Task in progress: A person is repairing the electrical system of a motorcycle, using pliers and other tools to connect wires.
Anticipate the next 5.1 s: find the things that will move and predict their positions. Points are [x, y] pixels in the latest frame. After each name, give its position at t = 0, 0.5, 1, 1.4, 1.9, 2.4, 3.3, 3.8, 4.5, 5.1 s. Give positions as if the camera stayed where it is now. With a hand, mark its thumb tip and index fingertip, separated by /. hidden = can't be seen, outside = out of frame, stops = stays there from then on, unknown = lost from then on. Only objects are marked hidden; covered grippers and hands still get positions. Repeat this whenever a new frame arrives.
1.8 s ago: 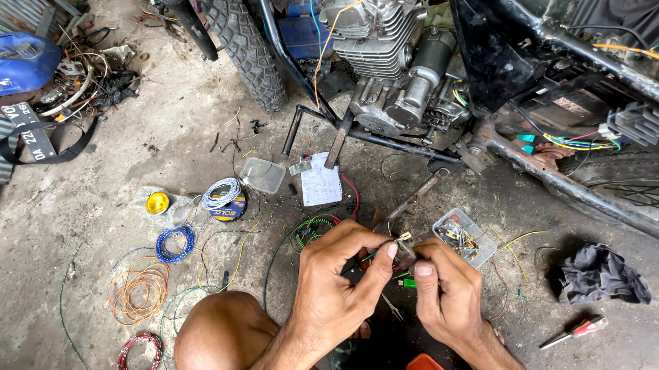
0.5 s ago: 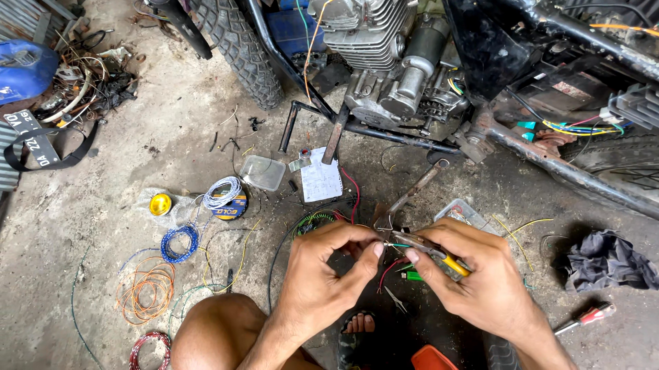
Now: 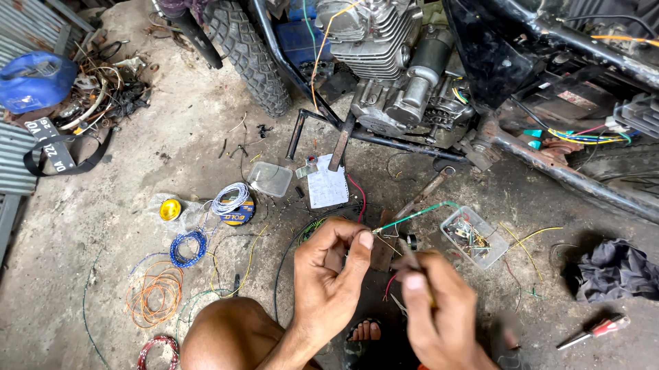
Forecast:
yellow-handled pliers: [420, 275] [416, 272] [414, 270] [409, 267] [413, 269] [416, 275] [410, 269] [407, 269] [410, 269] [418, 274]
green wire with brass terminal: [422, 212] [454, 232] [449, 228] [439, 213] [454, 224] [448, 215] [446, 216] [443, 210] [442, 214] [437, 213]
left hand: [368, 237]/[369, 248] [387, 247]/[388, 257] [387, 247]/[388, 264] [383, 245]/[382, 261] [385, 245]/[384, 266] [388, 249]/[384, 267] [386, 253]/[384, 267] [381, 253]/[381, 258] stops
right hand: [420, 280]/[404, 273] [407, 270]/[400, 260] [406, 272]/[399, 267] [405, 269]/[401, 277] [407, 271]/[401, 271] [407, 272]/[415, 288] [411, 275]/[410, 291] [411, 276]/[403, 290] [412, 278]/[403, 278] [409, 276]/[410, 282]

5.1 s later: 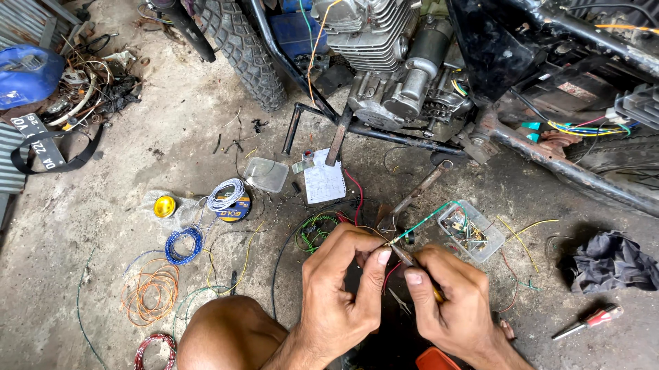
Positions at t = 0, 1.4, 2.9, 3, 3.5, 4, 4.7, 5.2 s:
yellow-handled pliers: [419, 269] [420, 270] [411, 255] [414, 257] [410, 259] stops
green wire with brass terminal: [441, 208] [448, 209] [467, 213] [462, 216] [458, 213] [445, 209] [446, 210] [451, 213]
right hand: [411, 271]/[411, 277] [411, 269]/[410, 266] [420, 265]/[405, 261] [423, 264]/[402, 266] [420, 269]/[404, 265] [416, 269]/[404, 271] [412, 268]/[412, 282] [412, 271]/[401, 264]

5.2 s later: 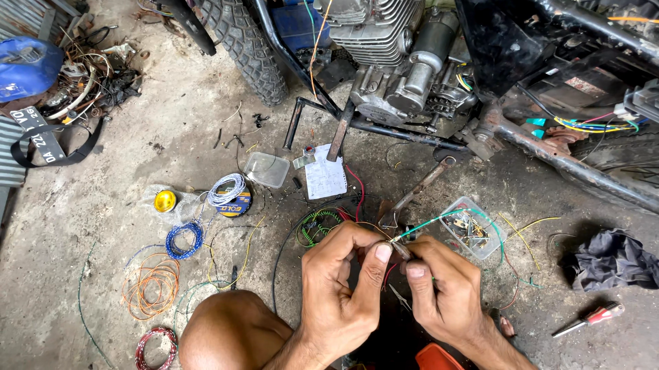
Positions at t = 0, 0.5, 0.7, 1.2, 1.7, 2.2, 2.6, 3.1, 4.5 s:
green wire with brass terminal: [455, 211] [455, 208] [456, 206] [461, 209] [437, 213] [456, 217] [429, 210] [458, 204] [449, 207]
right hand: [414, 269]/[402, 262] [412, 264]/[401, 252] [415, 263]/[400, 243] [416, 265]/[403, 254] [415, 267]/[412, 267] [414, 265]/[414, 265] [412, 257]/[417, 267] [416, 265]/[410, 265] [414, 264]/[407, 271]

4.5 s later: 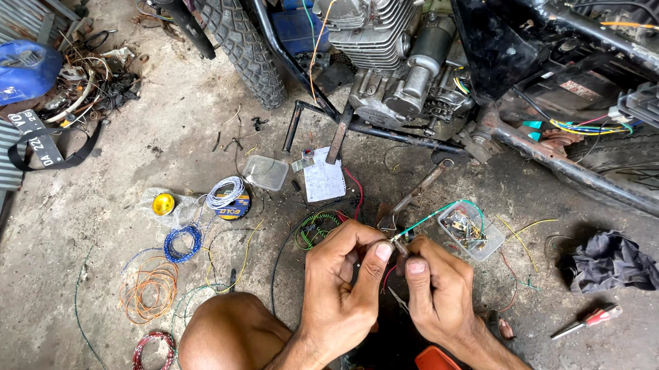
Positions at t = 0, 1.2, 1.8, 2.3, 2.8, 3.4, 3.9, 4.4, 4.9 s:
yellow-handled pliers: [408, 254] [408, 256] [408, 256] [411, 254] [461, 278] [438, 253] [459, 244] [442, 251] [428, 266]
green wire with brass terminal: [448, 206] [435, 215] [447, 200] [462, 212] [408, 199] [389, 243] [374, 278] [367, 260] [367, 263]
left hand: [383, 242]/[385, 261] [385, 245]/[384, 264] [383, 244]/[387, 260] [383, 246]/[385, 263] [366, 237]/[368, 233] [390, 240]/[391, 243] [402, 256]/[407, 258] [393, 252]/[396, 253] [392, 255]/[395, 263]
right hand: [414, 263]/[407, 270] [414, 265]/[411, 270] [413, 266]/[406, 276] [420, 266]/[403, 257] [416, 262]/[427, 254] [402, 254]/[403, 246] [422, 249]/[417, 249] [421, 250]/[417, 247] [409, 263]/[414, 259]

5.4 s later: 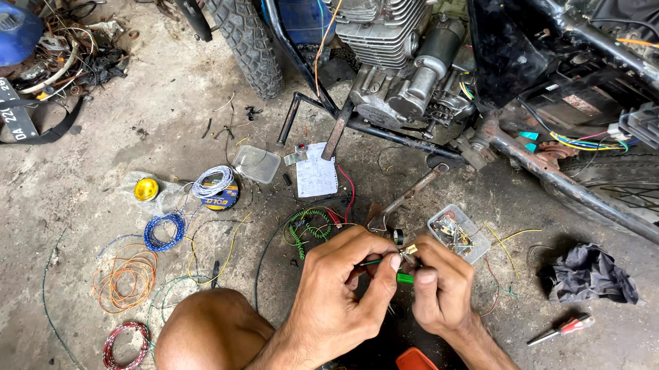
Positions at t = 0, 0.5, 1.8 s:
left hand: [395, 257]/[396, 267] [393, 256]/[394, 255] [386, 250]/[390, 246]

